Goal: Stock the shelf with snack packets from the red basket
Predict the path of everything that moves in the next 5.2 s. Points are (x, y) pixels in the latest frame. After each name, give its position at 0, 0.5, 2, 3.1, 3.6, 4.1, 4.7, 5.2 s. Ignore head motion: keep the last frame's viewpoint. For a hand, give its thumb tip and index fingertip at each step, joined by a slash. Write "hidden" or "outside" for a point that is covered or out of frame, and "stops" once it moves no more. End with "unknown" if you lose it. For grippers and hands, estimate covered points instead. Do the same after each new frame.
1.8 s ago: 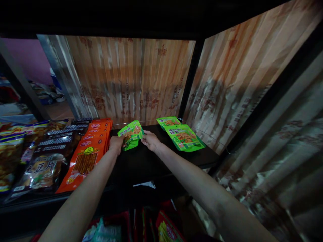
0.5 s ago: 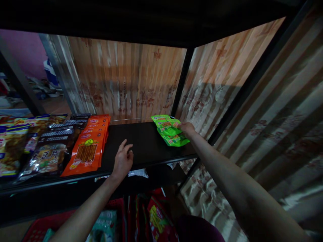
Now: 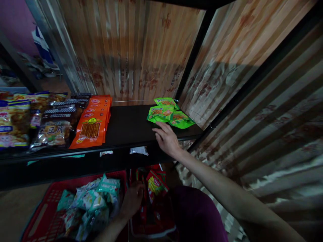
red snack packet: (156, 184) (154, 187) (138, 161) (135, 154) (135, 160) (147, 161) (141, 159) (140, 158)
left hand: (140, 191)/(146, 188) (135, 224)/(140, 223) (129, 170)/(130, 167) (127, 150)/(128, 151) (122, 157)/(126, 156) (143, 187)/(148, 174) (131, 167)/(132, 165) (128, 168)/(129, 165)
right hand: (157, 136)/(152, 132) (159, 183)/(159, 177) (151, 155)/(147, 149) (146, 161)/(141, 156) (150, 163)/(145, 157) (151, 181)/(145, 168) (151, 162)/(147, 157) (151, 164)/(148, 157)

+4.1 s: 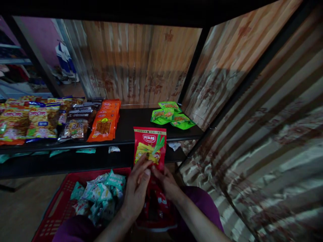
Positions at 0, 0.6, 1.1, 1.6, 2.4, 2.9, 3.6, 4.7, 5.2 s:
red snack packet: (149, 151) (144, 151) (144, 150) (146, 149) (142, 144) (143, 139) (143, 139) (144, 139) (145, 141)
left hand: (145, 167)/(150, 160) (136, 155)/(137, 155) (134, 156)/(134, 156) (138, 164)/(137, 159) (135, 156)/(131, 152) (137, 150)/(133, 146) (136, 149)/(133, 146) (141, 155)/(137, 150) (141, 157)/(137, 155)
right hand: (152, 166)/(148, 158) (152, 152)/(150, 150) (153, 154)/(150, 150) (153, 153)/(152, 149) (150, 155)/(150, 149) (151, 147)/(151, 144) (150, 146)/(150, 143) (154, 152)/(153, 146) (155, 155)/(154, 149)

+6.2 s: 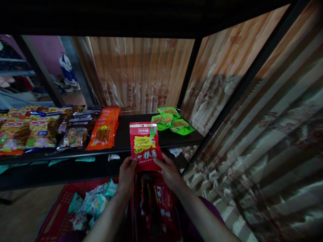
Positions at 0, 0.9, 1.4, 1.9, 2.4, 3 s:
red snack packet: (145, 146) (133, 118) stops
left hand: (139, 157)/(137, 157) (127, 123)/(127, 120) stops
right hand: (154, 157)/(153, 151) (137, 120)/(141, 117) (136, 119)/(140, 115) (136, 120)/(137, 117) stops

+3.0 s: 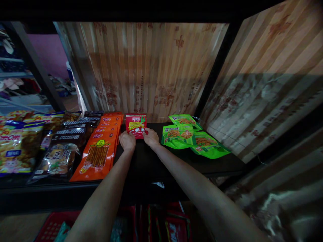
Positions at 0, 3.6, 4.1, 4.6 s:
red snack packet: (136, 126) (138, 142) stops
left hand: (129, 133)/(128, 132) outside outside outside
right hand: (144, 133)/(144, 130) outside outside outside

